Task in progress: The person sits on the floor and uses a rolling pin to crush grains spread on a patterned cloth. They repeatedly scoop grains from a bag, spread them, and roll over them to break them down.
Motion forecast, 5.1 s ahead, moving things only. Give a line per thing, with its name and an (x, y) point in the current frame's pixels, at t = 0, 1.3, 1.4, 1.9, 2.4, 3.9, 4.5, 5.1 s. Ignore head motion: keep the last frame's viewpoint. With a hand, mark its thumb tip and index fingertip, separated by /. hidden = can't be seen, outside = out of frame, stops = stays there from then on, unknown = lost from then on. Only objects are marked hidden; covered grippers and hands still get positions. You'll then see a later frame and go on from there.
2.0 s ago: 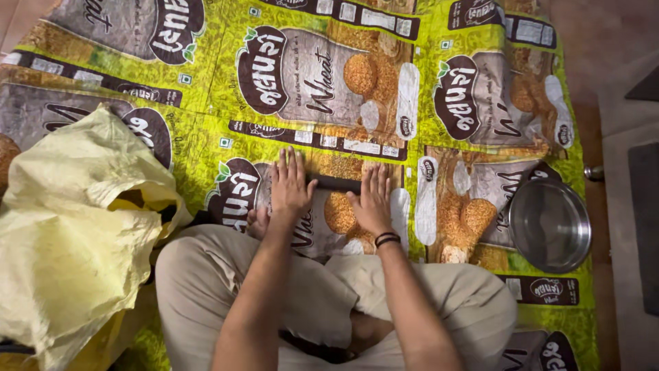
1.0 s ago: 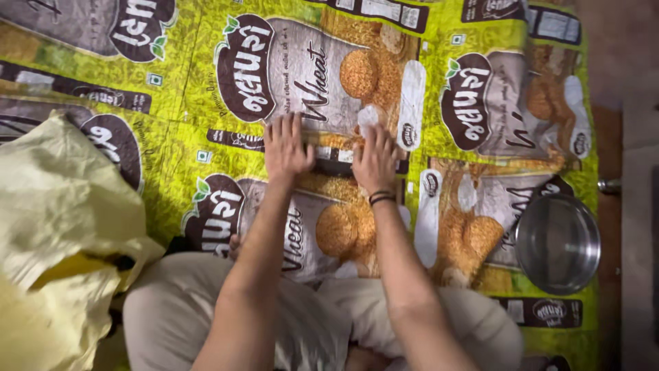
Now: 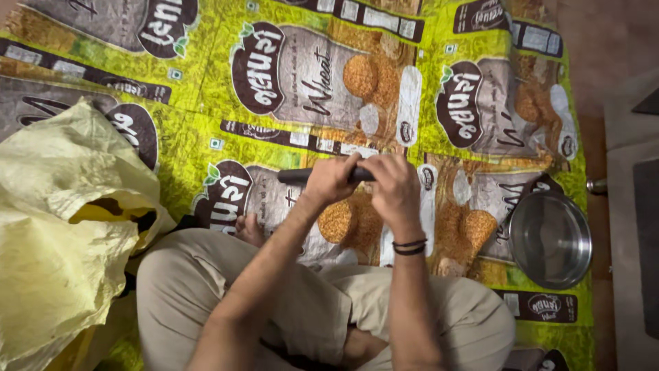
black rolling pin: (338, 175) (253, 136) (246, 122) (263, 121) (265, 124) (266, 126) (271, 126) (270, 133)
left hand: (359, 178)/(358, 155) (275, 130)/(262, 127) (267, 118)/(255, 118) (279, 120)/(266, 118) (281, 121)/(269, 119) (282, 123)/(268, 120) (286, 125)/(274, 126) (285, 132)/(274, 131)
right hand: (379, 177)/(364, 162) (275, 185)/(289, 153) (270, 195)/(278, 162) (321, 180)/(334, 155) (301, 174)/(306, 145) (351, 189)/(350, 174) (393, 165)/(393, 148) (356, 162)/(369, 138)

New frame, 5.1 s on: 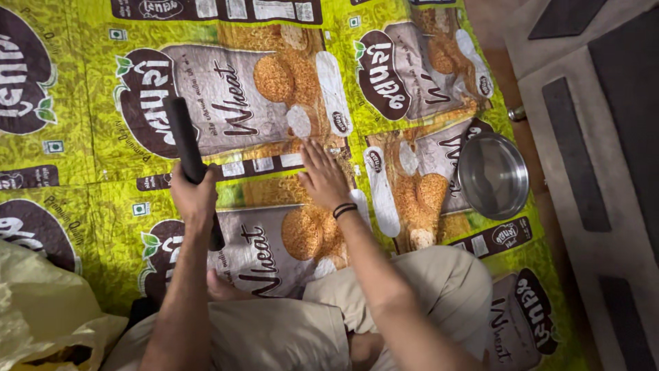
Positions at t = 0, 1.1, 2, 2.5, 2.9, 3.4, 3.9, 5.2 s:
black rolling pin: (196, 174) (206, 177) (201, 180) (204, 181) (205, 181) (205, 181) (208, 183) (182, 188)
left hand: (212, 168)/(200, 170) (222, 172)/(208, 171) (215, 173)/(201, 176) (219, 176)/(203, 176) (219, 175)/(202, 176) (220, 175)/(203, 176) (223, 179)/(205, 180) (194, 184)/(179, 178)
right hand: (300, 170)/(304, 142) (345, 156)/(355, 133) (338, 159)/(341, 136) (352, 156)/(366, 135) (316, 166)/(325, 139) (360, 149)/(359, 141) (364, 195)/(363, 198) (321, 180)/(323, 152)

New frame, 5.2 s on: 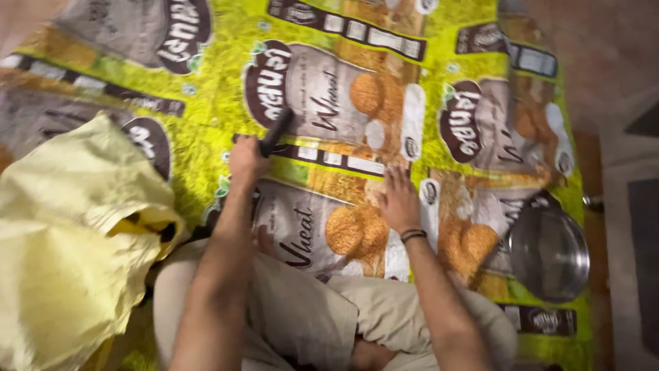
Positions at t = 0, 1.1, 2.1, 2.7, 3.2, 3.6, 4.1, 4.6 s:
black rolling pin: (257, 157) (221, 169) stops
pale yellow grain bag: (80, 239) (69, 242) (78, 238) (96, 232) (134, 215) (114, 214) (127, 220) (133, 240)
left hand: (269, 157)/(259, 147) (101, 342)/(33, 316) outside outside (127, 326)/(110, 315) (41, 259)/(31, 250) (56, 223)/(58, 214) (38, 198)/(43, 189)
right hand: (376, 193)/(388, 168) (103, 281)/(106, 251) (21, 209)/outside (161, 300)/(156, 290) (51, 200)/(52, 188) (109, 137)/(114, 131) (126, 186)/(130, 177) (134, 183)/(141, 170)

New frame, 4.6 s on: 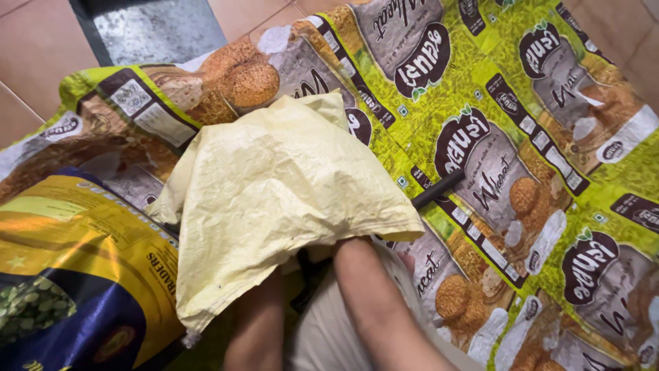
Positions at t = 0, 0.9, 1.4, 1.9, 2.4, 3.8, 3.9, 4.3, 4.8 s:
pale yellow grain bag: (283, 201) (276, 161) (276, 161) (280, 157) (282, 154) (270, 150) stops
double handful of grains: hidden hidden hidden hidden hidden (313, 160) (319, 162) (394, 177) (480, 235)
left hand: (266, 135)/(269, 129) (233, 108)/(240, 104) (258, 118)/(268, 115) (284, 163)/(294, 162) (275, 155)/(289, 155) (271, 156)/(287, 143) (280, 154)/(298, 142) (366, 159)/(392, 151) (468, 212)/(487, 213)
right hand: (333, 165)/(333, 154) (303, 135)/(302, 117) (329, 141)/(330, 132) (310, 151)/(309, 126) (310, 159)/(308, 136) (336, 145)/(318, 136) (345, 140)/(326, 133) (433, 165)/(416, 154) (509, 240)/(501, 225)

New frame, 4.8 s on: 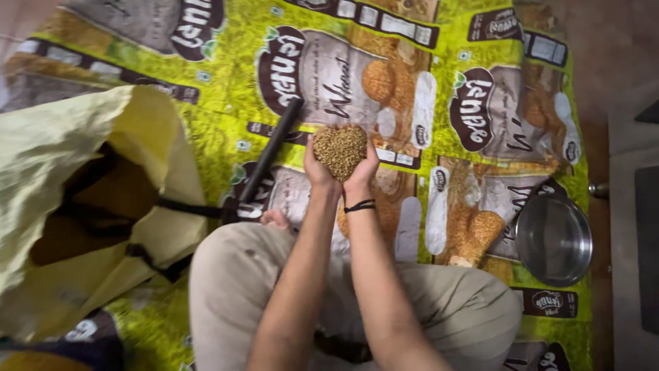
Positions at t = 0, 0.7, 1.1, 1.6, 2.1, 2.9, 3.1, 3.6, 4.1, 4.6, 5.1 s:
black rolling pin: (271, 150) (271, 150) (271, 150) (262, 147) (288, 118) (366, 179) (367, 179) (357, 168) (360, 162) (356, 170) (359, 161)
double handful of grains: (340, 150) (376, 153) (366, 151) (366, 154) (369, 155) (374, 150) (374, 150) (372, 157) (368, 154) stops
left hand: (309, 138)/(326, 128) (361, 131)/(372, 126) (335, 143)/(348, 129) (270, 149)/(263, 134) (294, 122)/(290, 109) (362, 180)/(380, 171) (369, 190)/(381, 173) (331, 139)/(324, 109) (338, 138)/(332, 109) (332, 151)/(323, 120) (334, 146)/(325, 114)
right hand: (369, 137)/(354, 128) (412, 135)/(404, 132) (389, 157)/(393, 138) (359, 165)/(361, 148) (362, 165)/(366, 149) (401, 161)/(405, 172) (399, 163)/(404, 173) (406, 146)/(406, 152) (398, 146)/(400, 156) (394, 157)/(395, 167) (392, 150)/(395, 159)

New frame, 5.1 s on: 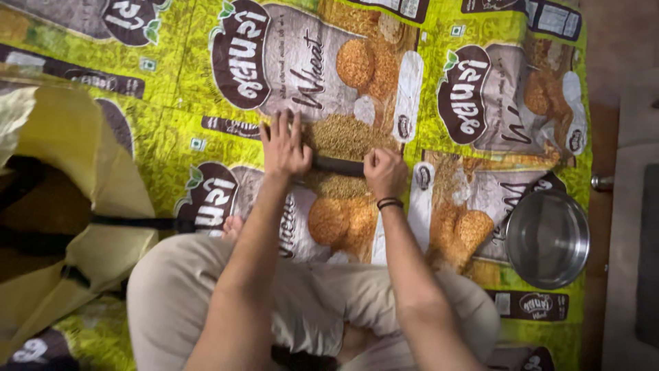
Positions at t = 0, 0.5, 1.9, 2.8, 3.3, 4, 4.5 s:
black rolling pin: (334, 165) (332, 183) (337, 171) (334, 197) (332, 193) (328, 209) (334, 187)
double handful of grains: (344, 153) (348, 157) (342, 170) (348, 162) (347, 160) (347, 165) (343, 168)
left hand: (306, 147)/(295, 111) (307, 164)/(296, 129) (315, 142)/(304, 106) (310, 183)/(292, 149) (287, 184)/(304, 176) (311, 184)/(301, 152) (316, 151)/(301, 119)
right hand: (371, 151)/(375, 161) (369, 175)/(371, 183) (372, 145)/(375, 154) (368, 188)/(374, 190) (366, 206)/(367, 190) (358, 195)/(365, 197) (368, 146)/(371, 156)

